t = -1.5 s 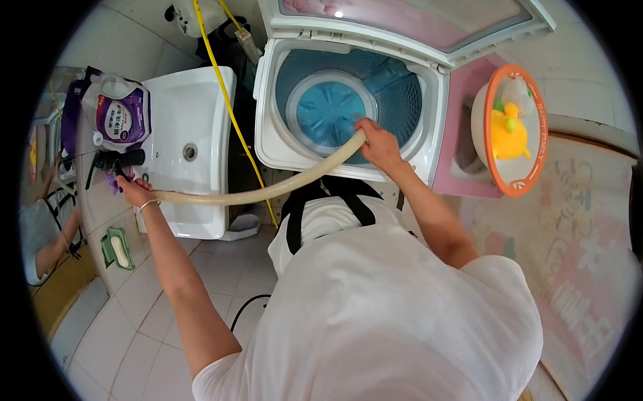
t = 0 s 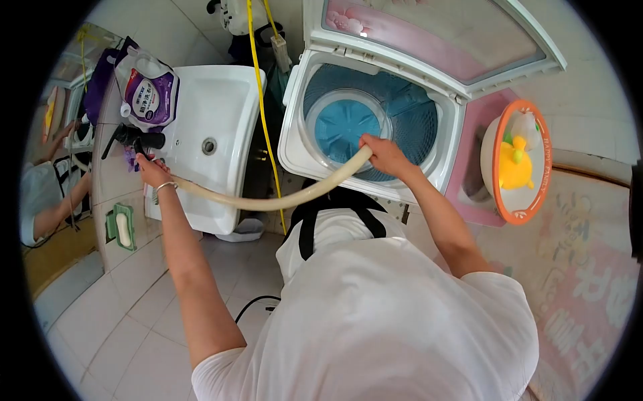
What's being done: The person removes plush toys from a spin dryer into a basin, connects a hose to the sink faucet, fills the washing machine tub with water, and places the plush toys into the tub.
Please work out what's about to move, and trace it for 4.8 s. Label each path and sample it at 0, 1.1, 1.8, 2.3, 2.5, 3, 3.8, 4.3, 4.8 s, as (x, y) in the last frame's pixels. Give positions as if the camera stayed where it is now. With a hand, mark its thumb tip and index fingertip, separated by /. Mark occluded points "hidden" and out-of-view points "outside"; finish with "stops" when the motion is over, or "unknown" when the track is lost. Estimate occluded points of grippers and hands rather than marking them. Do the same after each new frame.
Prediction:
beige hose: (273, 205) (247, 195) (259, 189) (263, 187) (260, 189) (263, 188) (259, 185) stops
yellow plush toy: (514, 165) (514, 165) (514, 165) (514, 165) (514, 165) (564, 177) (352, 103) stops
white and green plush toy: (523, 129) (523, 129) (523, 129) (523, 129) (523, 129) (523, 129) (513, 136) (450, 108) (339, 147)
right hand: (368, 152)/(364, 147) (119, 165)/(101, 154) (452, 67)/(454, 51) (587, 107)/(581, 102) (537, 141)/(544, 136) (573, 183)/(582, 177) (508, 148)/(520, 139) (491, 124)/(501, 107) (506, 1)/(522, 8)

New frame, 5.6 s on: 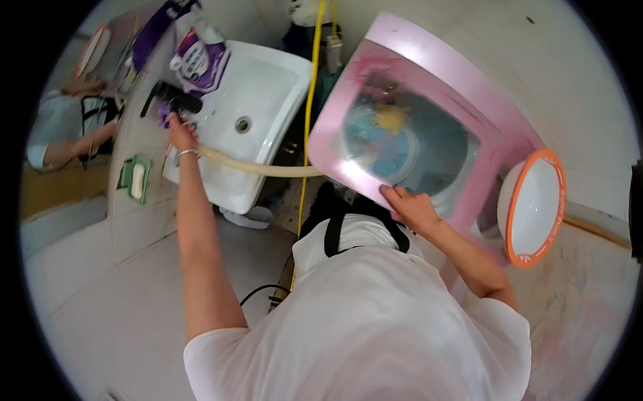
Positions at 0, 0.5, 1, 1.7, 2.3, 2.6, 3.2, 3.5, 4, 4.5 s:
beige hose: (266, 169) (258, 170) (256, 176) (270, 182) stops
left hand: (172, 112)/(185, 119) (171, 115)/(187, 119) (167, 115)/(185, 116) (221, 196)/(211, 192) (306, 345)/(301, 345) (272, 348)/(270, 350) (224, 312)/(224, 312) (219, 291)/(218, 291) (280, 303)/(278, 299) (317, 290)/(319, 284)
right hand: (394, 214)/(387, 192) (292, 170)/(293, 169) (274, 178)/(279, 171) (263, 154)/(238, 174) (272, 342)/(258, 328) outside outside outside outside outside

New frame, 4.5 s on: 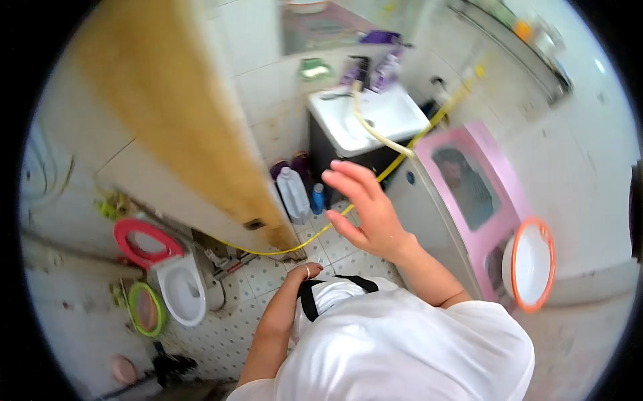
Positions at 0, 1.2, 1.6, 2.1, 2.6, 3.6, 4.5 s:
beige hose: (385, 140) (385, 140) (385, 140) (385, 140) (385, 140) (372, 153) (362, 148)
left hand: (317, 272)/(320, 271) (464, 127)/(461, 123) (467, 126)/(462, 122) (478, 118)/(475, 116) (481, 132)/(474, 115) (356, 75)/(346, 77) (364, 71)/(361, 83)
right hand: (333, 214)/(331, 178) (498, 206)/(503, 203) (508, 217)/(516, 217) (504, 202)/(510, 198) (507, 181)/(508, 186) (503, 179)/(509, 185) (503, 175)/(511, 179)

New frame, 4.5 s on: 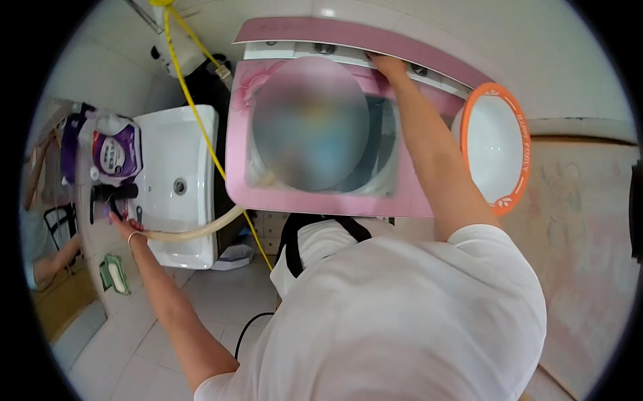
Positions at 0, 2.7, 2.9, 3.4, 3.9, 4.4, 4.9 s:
right hand: (363, 49)/(378, 37) (367, 47)/(385, 46) (369, 48)/(384, 48) (366, 50)/(384, 45) (364, 48)/(387, 42) (366, 50)/(385, 44) (368, 53)/(383, 50)

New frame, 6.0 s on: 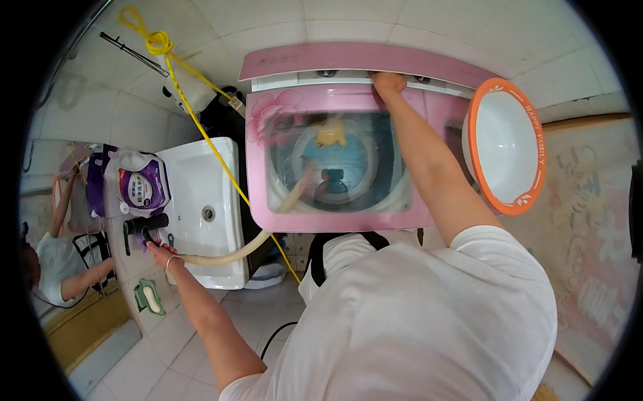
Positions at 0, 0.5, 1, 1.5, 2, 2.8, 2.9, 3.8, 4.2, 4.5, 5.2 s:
beige hose: (241, 253) (241, 252) (241, 251) (243, 251) (243, 252) (242, 251) (243, 252) (254, 243) (228, 261) (229, 263) (244, 245)
right hand: (369, 70)/(382, 71) (371, 69)/(381, 70) (368, 67)/(381, 69) (369, 68)/(382, 67) (368, 68)/(382, 66) (365, 69)/(379, 60) (365, 70)/(378, 59) (255, 112)/(253, 98) (132, 249)/(133, 246) (129, 241)/(127, 236) (420, 211)/(416, 205)

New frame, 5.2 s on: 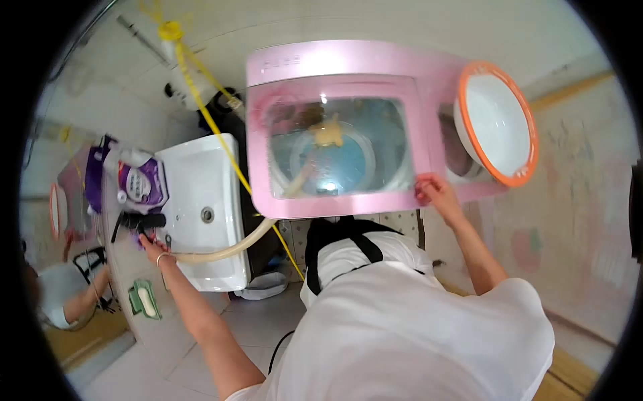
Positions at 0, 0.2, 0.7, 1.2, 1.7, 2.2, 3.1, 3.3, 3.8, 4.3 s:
beige hose: (244, 244) (238, 246) (239, 246) (241, 246) (249, 237) (251, 235) (279, 233) (285, 241) (296, 243) (294, 250)
pink washer lid with window: (337, 145) (337, 145) (337, 145) (336, 145) (341, 113) (337, 59) stops
right hand: (423, 184)/(418, 179) (467, 193)/(464, 188) (408, 212)/(410, 181) (400, 205)/(388, 182) (453, 122)/(453, 108) (378, 9)/outside (348, 184)/(337, 170) (347, 192)/(340, 178) (347, 196)/(339, 179) (345, 199)/(338, 183)

